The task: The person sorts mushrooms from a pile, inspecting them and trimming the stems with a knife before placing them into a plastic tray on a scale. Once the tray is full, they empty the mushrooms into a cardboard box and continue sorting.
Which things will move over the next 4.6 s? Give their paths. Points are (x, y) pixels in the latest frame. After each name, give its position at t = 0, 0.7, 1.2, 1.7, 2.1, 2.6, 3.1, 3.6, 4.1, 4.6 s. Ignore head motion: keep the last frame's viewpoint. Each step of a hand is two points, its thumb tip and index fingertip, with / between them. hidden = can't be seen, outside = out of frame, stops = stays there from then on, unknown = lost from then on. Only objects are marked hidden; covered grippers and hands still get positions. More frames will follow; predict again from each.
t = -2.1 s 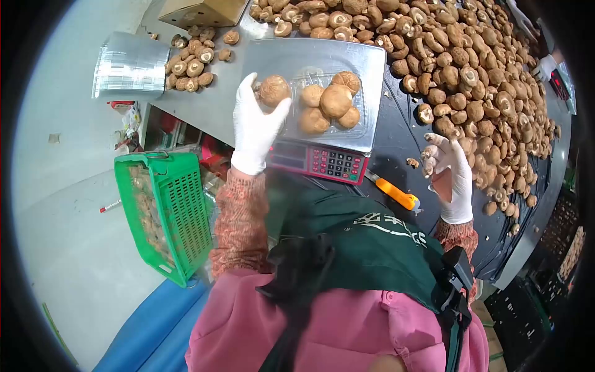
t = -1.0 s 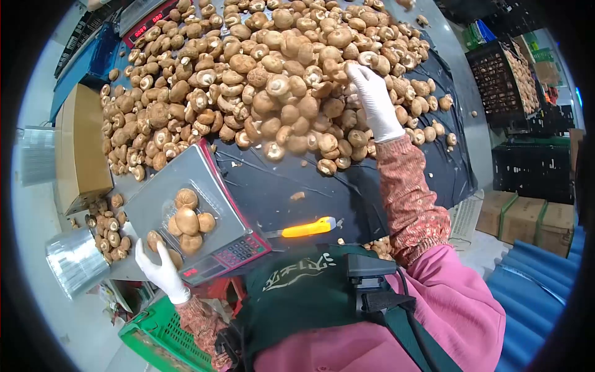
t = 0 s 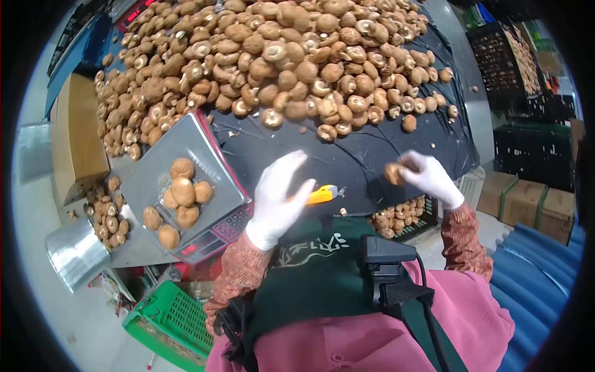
light brown mushroom: hidden (379, 32) (393, 65) (318, 137) (268, 159) (224, 181) (163, 219) stops
left hand: (307, 182)/(303, 156) (315, 175)/(314, 153) (320, 172)/(322, 150) (312, 147)/(310, 123) (236, 163)/(277, 145) (198, 202)/(223, 168) (173, 216)/(146, 221) (167, 232)/(160, 228) (177, 215)/(168, 206) (220, 205)/(213, 191)
right hand: (400, 173)/(399, 164) (382, 40)/(384, 21) (392, 79)/(398, 57) (330, 171)/(337, 136) (343, 164)/(331, 149) (342, 156)/(331, 145) (324, 157)/(314, 149) (353, 122)/(348, 113) (325, 114)/(333, 96) (401, 177)/(402, 163)

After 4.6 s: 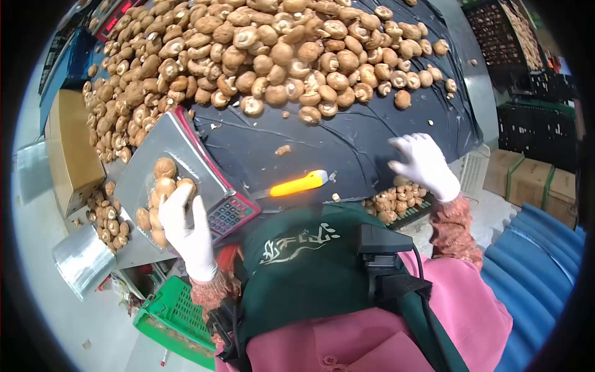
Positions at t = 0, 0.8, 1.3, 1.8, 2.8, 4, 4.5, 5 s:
brown mushroom with white stem: hidden hidden (383, 124) (383, 123) (400, 127) (144, 202) (150, 186) (150, 186)
left hand: (198, 201)/(189, 189) (281, 182)/(280, 164) (293, 180)/(294, 161) (307, 186)/(309, 169) (326, 194)/(329, 182) (157, 207)/(135, 201) (125, 219)/(122, 206) (122, 264)/(120, 255)
right hand: (394, 159)/(394, 143) (361, 108)/(347, 99) (404, 175)/(403, 158) (379, 129)/(383, 110) (415, 142)/(394, 100) (304, 175)/(289, 147) (313, 165)/(297, 143) (318, 143)/(307, 129)

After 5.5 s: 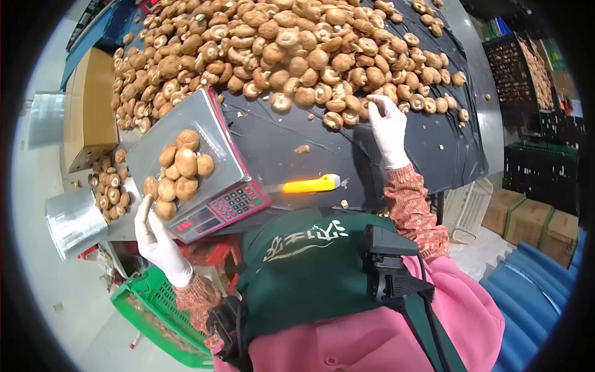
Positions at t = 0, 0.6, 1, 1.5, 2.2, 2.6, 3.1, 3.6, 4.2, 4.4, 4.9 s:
round brown mushroom: (151, 187) (151, 187) (151, 187) (151, 187) (151, 187) (151, 187) (151, 187) (151, 187) (155, 182) (141, 177) (84, 131)
brown mushroom with white stem: (168, 155) (168, 155) (168, 155) (168, 155) (168, 155) (168, 155) (168, 155) (168, 155) (166, 153) (143, 154) (74, 125)
smooth brown mushroom: hidden (356, 99) (310, 140) (286, 162) (196, 198) (165, 180) (167, 182) (167, 182) (165, 181) (141, 179) (73, 142)
clear plastic tray of mushrooms: (177, 175) (177, 175) (177, 175) (177, 175) (177, 175) (177, 175) (177, 175) (177, 175) (178, 176) (158, 172) (90, 130)
left hand: (150, 214)/(147, 199) (254, 177)/(256, 159) (307, 166)/(282, 129) (288, 181)/(270, 151) (209, 205)/(179, 197) (175, 188)/(151, 178) (129, 228)/(125, 221) (139, 224)/(134, 218) (160, 216)/(158, 208) (138, 215)/(137, 206) (72, 176)/(70, 171)
right hand: (371, 104)/(370, 98) (368, 100)/(359, 96) (329, 137)/(308, 133) (299, 159)/(295, 147) (335, 186)/(328, 173) (331, 183)/(323, 167) (343, 174)/(353, 171) (356, 159)/(357, 155) (211, 146)/(213, 138) (182, 145)/(184, 139) (90, 119)/(93, 113)

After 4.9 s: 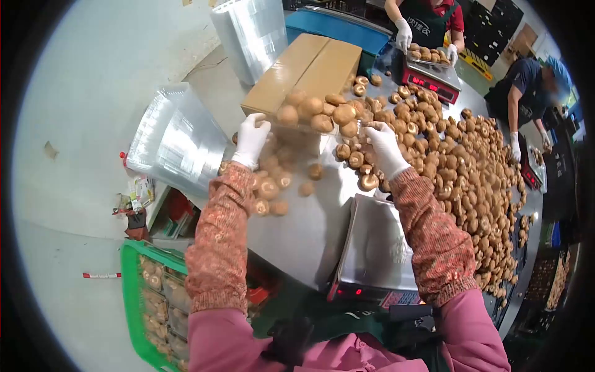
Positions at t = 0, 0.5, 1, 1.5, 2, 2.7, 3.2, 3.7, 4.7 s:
round brown mushroom: (296, 99) (300, 52) (300, 52) hidden hidden hidden hidden hidden hidden
smooth brown mushroom: (312, 106) (311, 56) hidden hidden hidden hidden hidden hidden hidden
clear plastic tray of mushrooms: (316, 113) (319, 63) stops
clear plastic tray: hidden hidden (189, 145) (403, 247) (419, 254) stops
large brown mushroom: hidden hidden hidden (487, 286) (480, 282) (486, 297) (472, 293) (472, 292) (436, 263)
left hand: (267, 123)/(265, 115) (160, 160)/(154, 158) (167, 151)/(160, 150) (386, 280)/(398, 270) (452, 301)/(460, 293) (485, 306)/(488, 287) (472, 299)/(472, 284) (475, 297)/(471, 283) (435, 272)/(440, 252)
right hand: (367, 129)/(366, 124) (389, 147)/(388, 136) (479, 277)/(478, 266) (477, 309)/(476, 302) (476, 289)/(486, 281) (488, 300)/(483, 297) (473, 290)/(480, 282) (474, 289)/(475, 282) (466, 286)/(468, 279)

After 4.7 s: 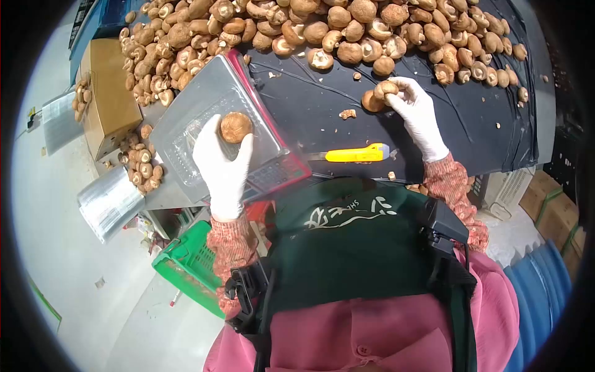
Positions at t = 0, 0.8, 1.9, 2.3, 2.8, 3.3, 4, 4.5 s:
small tan mushroom: (386, 90) (232, 105) (216, 110) stops
small brown mushroom: (373, 100) (373, 101) (223, 129) (214, 152) stops
brown mushroom with short stem: (383, 66) (383, 66) (383, 66) (385, 67) (359, 77) (413, 145) hidden hidden
brown mushroom with pale underside: (371, 50) (371, 50) (371, 50) (371, 50) (371, 50) (371, 50) (371, 50) (361, 77)
left hand: (246, 137)/(215, 118) (250, 117)/(219, 100) (246, 137)/(216, 111) (224, 161)/(204, 140) (303, 127)/(286, 95) (367, 143)/(368, 114) (359, 129)/(361, 109) (349, 118)/(341, 90)
right hand: (386, 96)/(388, 80) (372, 116)/(378, 93) (374, 80)/(389, 64) (407, 73)/(387, 60) (390, 77)/(355, 73) (423, 150)/(412, 137) (385, 67)/(390, 60) (378, 81)/(364, 66)

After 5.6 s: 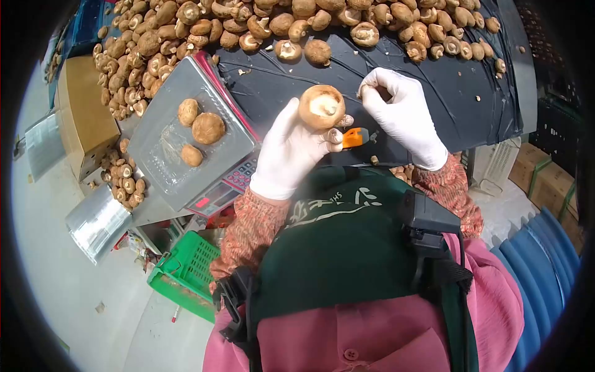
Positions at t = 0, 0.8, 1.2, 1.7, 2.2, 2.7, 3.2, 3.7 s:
brown mushroom with pale underside: (322, 107) (420, 143) hidden hidden hidden hidden hidden hidden
round brown mushroom with stem: (317, 51) (317, 51) (317, 51) (334, 57) (279, 103) (182, 150) (221, 146) (247, 159)
orange utility knife: (346, 139) (346, 139) (346, 139) (346, 139) (346, 139) (320, 145) (373, 118) (323, 149)
left hand: (288, 97)/(330, 95) (335, 129)/(319, 85) (325, 122)/(320, 94) (314, 104)/(308, 83) (285, 126)/(254, 85) (193, 171)/(169, 127) (240, 165)/(202, 116) (284, 175)/(223, 134)
right hand: (360, 93)/(364, 96) (428, 153)/(419, 131) (335, 73)/(343, 50) (353, 44)/(330, 51) (327, 80)/(307, 114) (320, 150)/(313, 133) (351, 135)/(353, 118) (307, 173)/(305, 157)

